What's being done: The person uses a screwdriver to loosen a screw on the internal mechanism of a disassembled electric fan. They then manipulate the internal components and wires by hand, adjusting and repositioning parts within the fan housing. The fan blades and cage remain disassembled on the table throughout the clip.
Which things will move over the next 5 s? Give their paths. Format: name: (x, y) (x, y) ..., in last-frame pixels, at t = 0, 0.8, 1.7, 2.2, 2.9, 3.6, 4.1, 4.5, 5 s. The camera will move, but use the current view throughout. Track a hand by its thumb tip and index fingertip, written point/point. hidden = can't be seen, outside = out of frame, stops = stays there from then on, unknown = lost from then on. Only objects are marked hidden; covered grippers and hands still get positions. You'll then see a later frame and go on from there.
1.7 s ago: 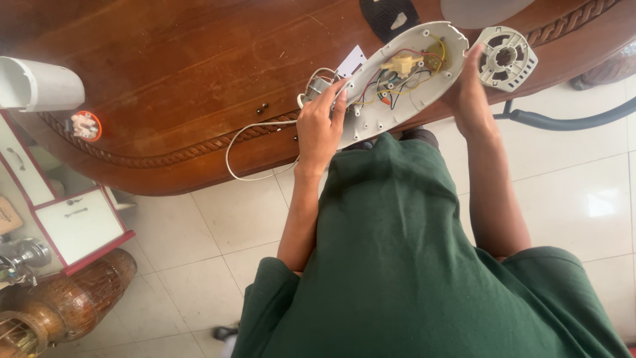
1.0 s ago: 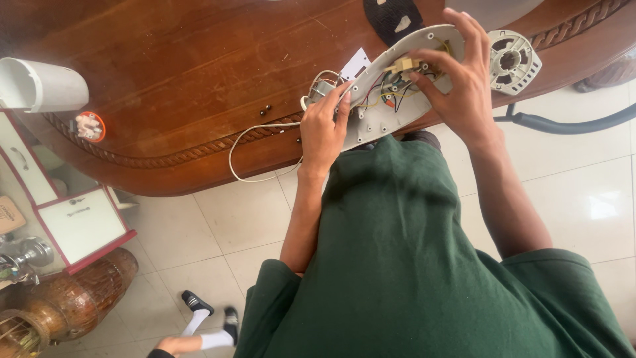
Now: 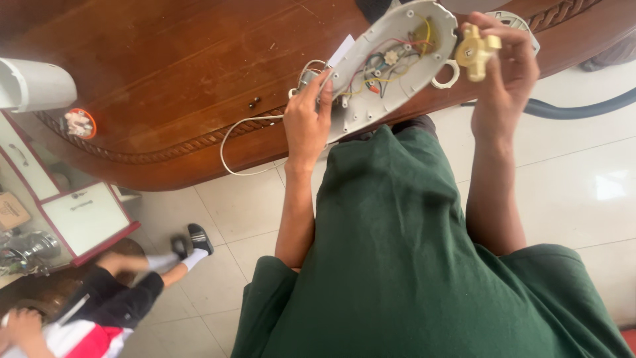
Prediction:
white oval fan housing with wiring: (388, 68) (403, 60) (403, 44) (398, 59) (402, 72) (401, 72) (403, 74) (408, 65) (413, 44)
small cream plastic switch bracket: (475, 52) (418, 101) (428, 90) stops
left hand: (330, 85)/(331, 73) (353, 91)/(346, 81) (361, 86)/(352, 74) (356, 94)/(348, 82) (362, 100)/(357, 89) (421, 75)/(411, 61) (418, 68)/(403, 73) (421, 59)/(405, 62) (424, 45)/(407, 22)
right hand: (482, 50)/(484, 38) (432, 96)/(435, 94) (440, 87)/(437, 82) (443, 10)/outside (429, 44)/outside (436, 46)/(447, 4) (430, 57)/(445, 9) (433, 31)/outside (446, 11)/outside

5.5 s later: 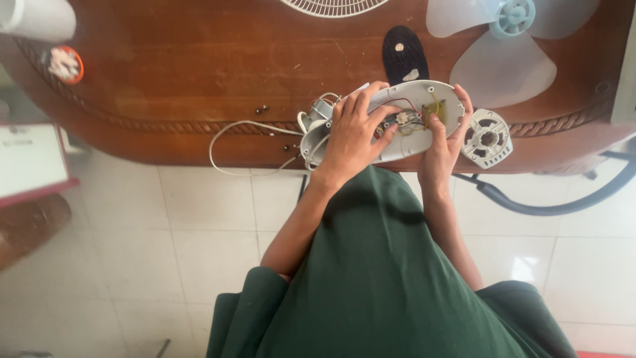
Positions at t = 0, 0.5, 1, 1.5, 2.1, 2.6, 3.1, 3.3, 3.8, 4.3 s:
white oval fan housing with wiring: (390, 123) (383, 130) (382, 134) (384, 139) stops
left hand: (397, 129)/(398, 109) (390, 138)/(393, 117) (384, 143)/(395, 121) (381, 143)/(400, 120) (395, 144)/(409, 118) (398, 147)/(410, 125) (406, 154)/(420, 124) (407, 148)/(418, 118) (405, 137)/(414, 124) (404, 136)/(412, 123)
right hand: (433, 118)/(457, 88) (413, 138)/(451, 101) (416, 137)/(451, 109) (411, 141)/(448, 112) (417, 132)/(447, 108) (428, 132)/(445, 111) (423, 134)/(445, 113) (421, 136)/(444, 113) (426, 137)/(441, 115) (443, 140)/(461, 125)

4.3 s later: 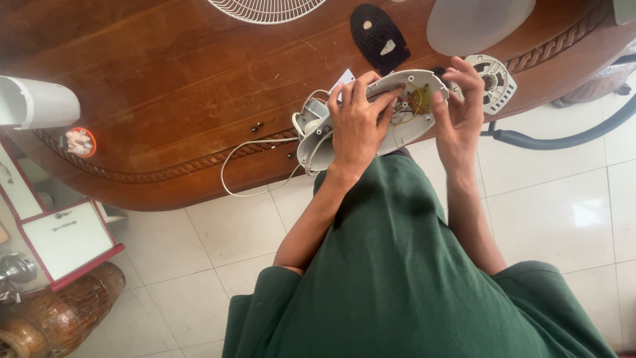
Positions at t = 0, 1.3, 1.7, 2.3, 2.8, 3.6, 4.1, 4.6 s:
left hand: (396, 105)/(399, 89) (402, 108)/(398, 96) (403, 107)/(392, 101) (401, 108)/(394, 92) (403, 113)/(401, 99) (403, 115)/(401, 97) (402, 111)/(394, 103) (394, 108)/(393, 98)
right hand: (434, 94)/(448, 73) (412, 113)/(410, 104) (414, 109)/(412, 98) (415, 108)/(415, 102) stops

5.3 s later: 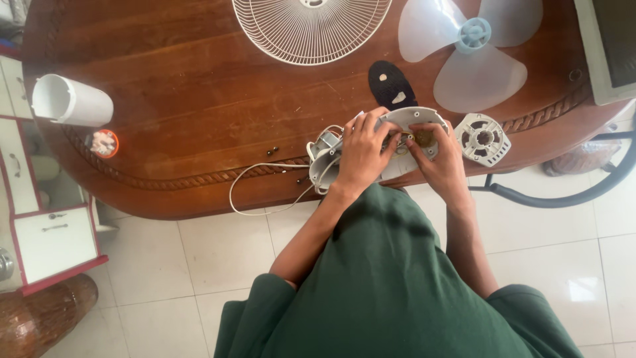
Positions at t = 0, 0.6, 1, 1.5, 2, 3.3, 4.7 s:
left hand: (399, 137)/(395, 130) (398, 139)/(391, 132) (399, 136)/(399, 124) (406, 144)/(403, 126) (401, 149)/(401, 124) (406, 147)/(407, 120) (393, 149)/(399, 122)
right hand: (406, 143)/(415, 130) (410, 143)/(417, 132) (410, 142)/(419, 135) (411, 140)/(418, 123) (414, 139)/(420, 122) (435, 136)/(430, 114) (423, 130)/(434, 111)

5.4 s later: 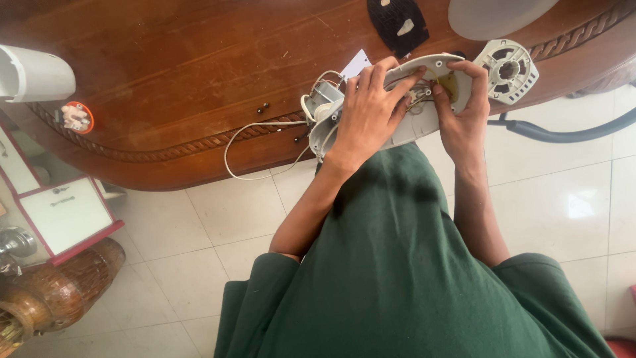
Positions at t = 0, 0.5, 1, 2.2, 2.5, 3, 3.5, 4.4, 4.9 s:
white oval fan housing with wiring: (396, 104) (396, 102) (388, 102) (379, 111) (379, 113) (378, 116) (378, 114) (367, 115) (376, 115)
left hand: (408, 100)/(421, 70) (404, 110)/(415, 75) (348, 144)/(348, 131) (353, 156)/(351, 124) (355, 159)/(356, 128) (367, 158)/(368, 127) (369, 160)/(373, 135) outside (381, 116)/(387, 95)
right hand: (438, 88)/(452, 70) (430, 86)/(452, 68) (431, 80)/(447, 64) (417, 92)/(434, 78) (417, 93)/(433, 83) (415, 95)/(430, 87) (414, 94)/(430, 84) (406, 90)/(422, 79) (408, 105)/(423, 82)

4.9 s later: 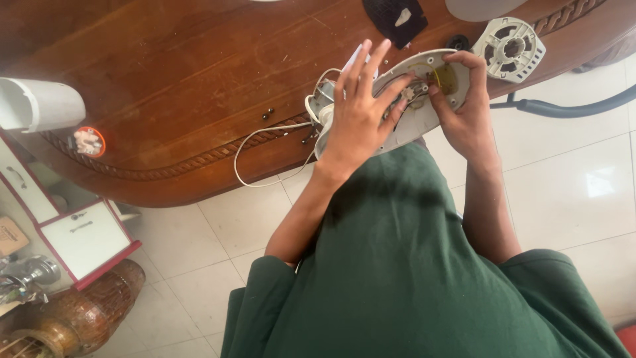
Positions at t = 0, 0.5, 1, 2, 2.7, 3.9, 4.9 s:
left hand: (407, 103)/(412, 79) (411, 105)/(418, 76) (414, 103)/(432, 72) (427, 118)/(427, 79) (424, 122)/(429, 78) (421, 112)/(431, 80) (420, 118)/(427, 77)
right hand: (433, 89)/(449, 62) (449, 81)/(454, 60) (440, 86)/(457, 61) (446, 88)/(454, 69) (441, 92)/(456, 67) (438, 88)/(458, 61) (446, 85)/(457, 61)

